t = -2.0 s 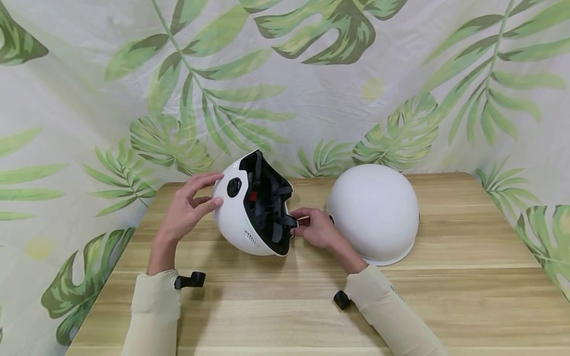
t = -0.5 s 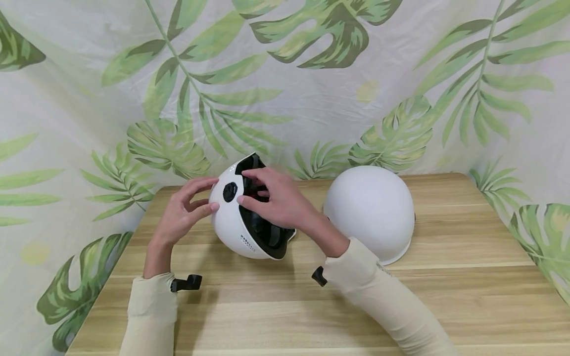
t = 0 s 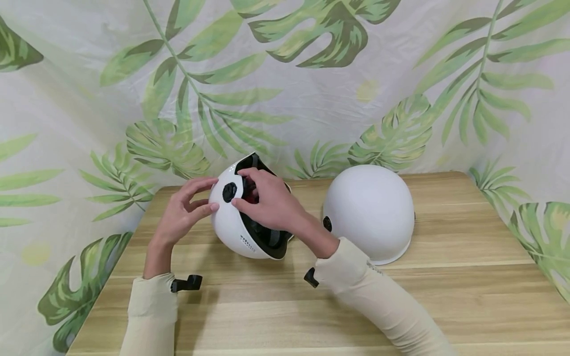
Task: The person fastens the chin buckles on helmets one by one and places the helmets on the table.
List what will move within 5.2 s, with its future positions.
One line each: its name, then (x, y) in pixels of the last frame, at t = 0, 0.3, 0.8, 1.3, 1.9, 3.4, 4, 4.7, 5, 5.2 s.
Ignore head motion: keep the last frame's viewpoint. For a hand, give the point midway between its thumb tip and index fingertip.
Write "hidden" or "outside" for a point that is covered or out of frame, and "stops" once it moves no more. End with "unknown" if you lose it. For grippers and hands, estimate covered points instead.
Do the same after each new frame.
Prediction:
white helmet: (251, 207) (251, 206) (251, 207) (241, 201) (246, 200) (254, 198) (259, 198) (264, 200) (258, 203) (256, 203)
right hand: (226, 186) (226, 186) (229, 186) (248, 175) (260, 175) (279, 178) (289, 182) (291, 183) (282, 189) (280, 190)

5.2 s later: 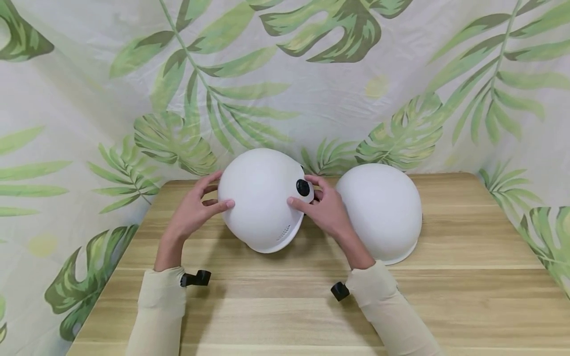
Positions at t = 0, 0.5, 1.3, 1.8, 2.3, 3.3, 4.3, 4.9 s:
white helmet: (263, 200) (264, 201) (272, 199) (274, 200) (275, 201) (273, 204) (269, 204) (268, 204)
left hand: (219, 186) (220, 185) (230, 189) (233, 190) (235, 189) (238, 192) (231, 192) (247, 183)
right hand: (287, 187) (285, 189) (290, 187) (290, 186) (291, 187) (286, 191) (281, 193) (310, 189)

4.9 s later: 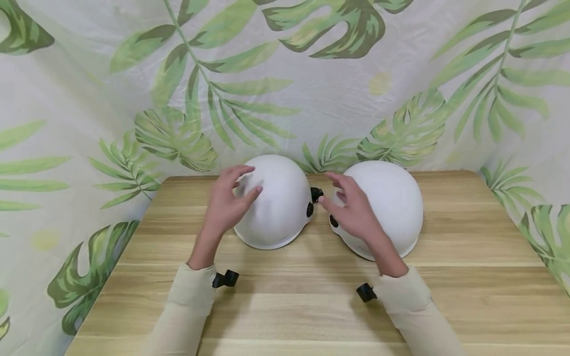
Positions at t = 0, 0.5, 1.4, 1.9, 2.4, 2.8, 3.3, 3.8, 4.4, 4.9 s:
left hand: (248, 180) (301, 179) (338, 184) (335, 192) (334, 195) (334, 193) (339, 188) (337, 188) (334, 183) (333, 182)
right hand: (312, 186) (364, 183) (393, 189) (397, 191) (396, 190) (396, 189) (400, 188) (399, 187) (399, 184) (402, 182)

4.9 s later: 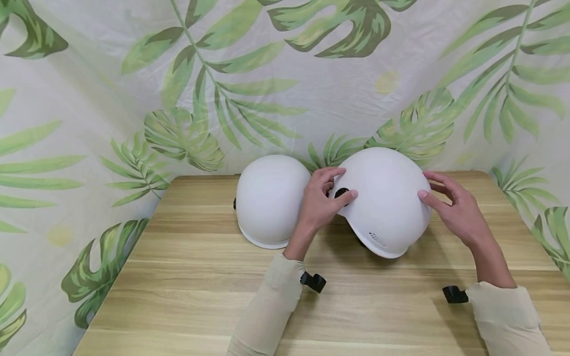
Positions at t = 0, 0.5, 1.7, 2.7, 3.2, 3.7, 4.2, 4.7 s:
white helmet: (383, 201) (381, 198) (384, 195) (393, 192) (414, 200) stops
left hand: (339, 182) (340, 181) (340, 170) (348, 174) (338, 174) (335, 175) (331, 175) (336, 179)
right hand: (409, 182) (410, 181) (407, 183) (423, 177) (454, 175) unknown

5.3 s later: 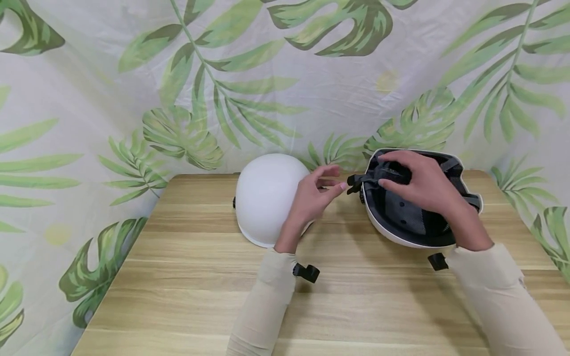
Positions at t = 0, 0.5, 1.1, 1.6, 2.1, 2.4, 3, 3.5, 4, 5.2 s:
white helmet: (421, 198) (421, 200) (417, 196) (415, 192) (413, 189) (415, 189) (413, 191) (415, 192) stops
left hand: (332, 176) (326, 173) (325, 173) (329, 175) (329, 175) (331, 177) (346, 194) (337, 177) (335, 165) (371, 178)
right hand: (368, 172) (355, 181) (349, 192) (352, 192) (355, 200) (358, 190) (388, 170) (384, 177) (383, 183) (388, 177)

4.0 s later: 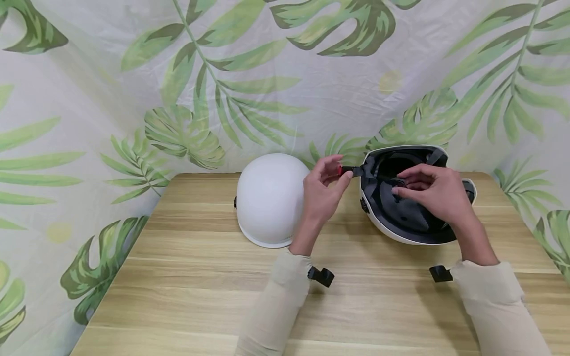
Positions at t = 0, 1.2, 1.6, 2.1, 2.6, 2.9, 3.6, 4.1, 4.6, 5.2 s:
left hand: (336, 165) (372, 179) (383, 183) (392, 185) (387, 182) (387, 179) (393, 181) (392, 184) stops
right hand: (384, 184) (390, 178) (400, 179) (418, 176) (415, 175) (415, 176) (409, 182) (410, 185) (406, 186) (403, 190)

